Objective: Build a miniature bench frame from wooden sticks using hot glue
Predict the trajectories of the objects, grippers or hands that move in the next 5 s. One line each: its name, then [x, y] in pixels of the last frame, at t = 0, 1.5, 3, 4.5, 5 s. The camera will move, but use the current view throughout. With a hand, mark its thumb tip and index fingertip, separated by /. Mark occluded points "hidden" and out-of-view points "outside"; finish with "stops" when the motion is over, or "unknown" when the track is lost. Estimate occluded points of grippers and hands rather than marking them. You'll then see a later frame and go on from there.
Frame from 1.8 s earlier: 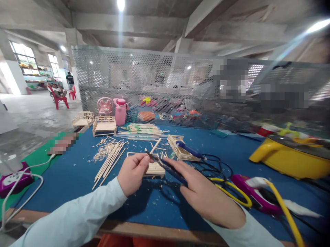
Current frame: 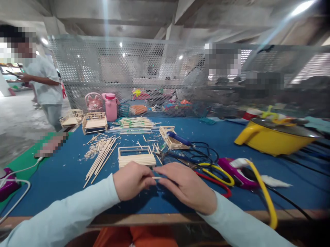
partly slatted wooden bench frame: [137, 157] [137, 157] [139, 165] stops
thin wooden stick: [155, 178] [138, 157] [139, 160] [144, 162] [143, 160]
left hand: [157, 179]/[155, 187] [122, 150]/[124, 148] [123, 159]/[123, 150] [149, 172]/[145, 158] [149, 172]/[145, 158]
right hand: [163, 175]/[154, 166] [155, 158]/[155, 161] [156, 177]/[151, 164] [156, 162]/[160, 166] [176, 139]/[177, 144]

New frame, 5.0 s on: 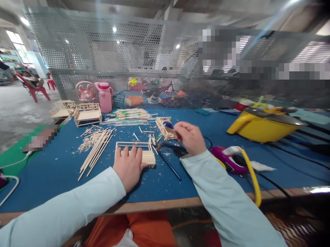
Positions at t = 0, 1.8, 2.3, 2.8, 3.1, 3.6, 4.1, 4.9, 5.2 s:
blue hot glue gun: [172, 127] [177, 137] [175, 138] [177, 130] [152, 127] [137, 132] [134, 136] [172, 125] [169, 127]
thin wooden stick: [139, 151] hidden [122, 184] [127, 175] [132, 172] [135, 174] [135, 173] [140, 155] [141, 151]
right hand: [173, 129]/[174, 134] [184, 143]/[182, 151] [181, 141]/[184, 152] [181, 133]/[184, 143] [158, 129]/[167, 141] [141, 133]/[142, 141] [138, 136]/[145, 146] [171, 126]/[169, 120] [171, 130]/[167, 122]

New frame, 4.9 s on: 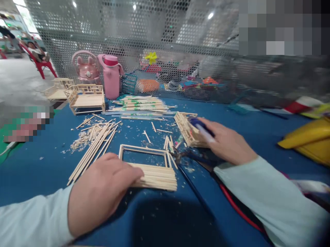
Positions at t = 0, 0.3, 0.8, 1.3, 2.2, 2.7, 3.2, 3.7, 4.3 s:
blue hot glue gun: [202, 128] [195, 129] [195, 129] [196, 127] [196, 130] [208, 135] stops
thin wooden stick: [152, 173] [154, 164] [155, 166] [155, 166] [155, 167] [148, 164] [146, 163] [149, 165] [148, 165]
left hand: [132, 176]/[144, 178] [148, 159]/[151, 168] [147, 162]/[151, 171] [151, 164]/[158, 174] [155, 166]/[159, 178] [113, 147]/[115, 139] [119, 166]/[120, 158] [132, 185]/[142, 171] [135, 184]/[142, 174]
right hand: [201, 130]/[197, 118] [199, 134]/[193, 121] [200, 134]/[193, 120] [199, 133]/[193, 120] [202, 135]/[193, 125] [192, 168]/[186, 163] [171, 190]/[183, 182] [169, 189]/[183, 182] [168, 188]/[175, 170]

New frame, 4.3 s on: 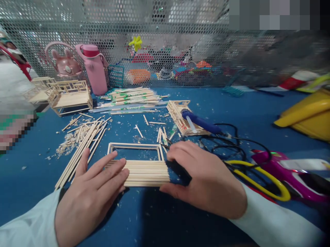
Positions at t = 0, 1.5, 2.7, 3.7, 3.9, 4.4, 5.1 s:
thin wooden stick: hidden hidden [93, 151] [109, 135] [127, 133] [132, 142] [135, 151]
left hand: [124, 184]/[131, 172] [113, 178]/[110, 151] [93, 156]/[90, 156] [122, 132]/[123, 130] [109, 124]/[116, 124] [90, 127]/[97, 122] [108, 150]/[100, 130]
right hand: [159, 183]/[167, 163] [154, 198]/[148, 149] [166, 154]/[160, 144] [151, 150]/[140, 146] [164, 144]/[155, 144] [169, 148]/[168, 152] [166, 151]/[166, 155]

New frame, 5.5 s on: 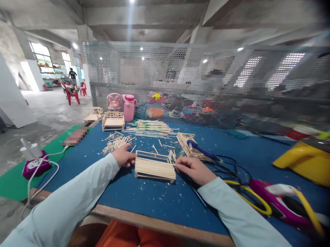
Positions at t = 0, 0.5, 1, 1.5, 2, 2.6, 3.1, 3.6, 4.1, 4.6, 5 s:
blue-handled cutting pliers: [192, 184] [192, 184] [192, 184] [192, 184] hidden hidden hidden hidden [188, 174] [224, 175] [207, 172]
thin wooden stick: [155, 161] [155, 161] [154, 162] [153, 163] [165, 158] [164, 162] [157, 150] [155, 154] [155, 156] [179, 182] [183, 184]
left hand: [139, 156]/[130, 145] [138, 158]/[132, 148] [138, 159]/[134, 146] [137, 158]/[133, 146] [159, 158]/[164, 154] [160, 166]/[159, 168] [155, 160]/[158, 158] [172, 161]/[170, 161] [164, 158]/[164, 160] [178, 183]/[182, 184] [181, 182]/[181, 195]
right hand: [176, 165]/[178, 170] [176, 166]/[178, 170] [175, 166]/[177, 170] [175, 166]/[175, 169] [176, 159]/[175, 163] [175, 167]/[177, 169] [175, 159]/[175, 162] [175, 161]/[169, 158] [190, 183]/[196, 188] [247, 194]/[240, 192] [213, 198]/[206, 195]

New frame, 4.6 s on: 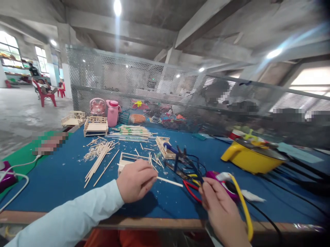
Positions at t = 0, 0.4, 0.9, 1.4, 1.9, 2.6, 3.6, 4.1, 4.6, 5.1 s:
blue-handled cutting pliers: [187, 168] [174, 167] [202, 167] [161, 168] [160, 171] [175, 171] [163, 178] hidden hidden hidden
thin wooden stick: [155, 178] [158, 179] [141, 153] [140, 156] [144, 161] hidden [135, 155] [136, 159] [136, 162] [136, 163]
left hand: [154, 178]/[157, 179] [157, 177]/[156, 188] [145, 154]/[146, 164] [143, 154]/[143, 164] [149, 162]/[148, 170] [160, 184]/[159, 198] [119, 150]/[118, 149] [123, 153]/[120, 152] [121, 160]/[121, 153] [121, 160]/[120, 154]
right hand: [200, 180]/[197, 180] [178, 187]/[174, 185] [178, 180]/[173, 158] [167, 180]/[155, 160] [168, 183]/[157, 164] [177, 179]/[176, 170] [152, 157]/[152, 161] [148, 163]/[149, 167] [151, 163]/[147, 163] [151, 166]/[149, 167]

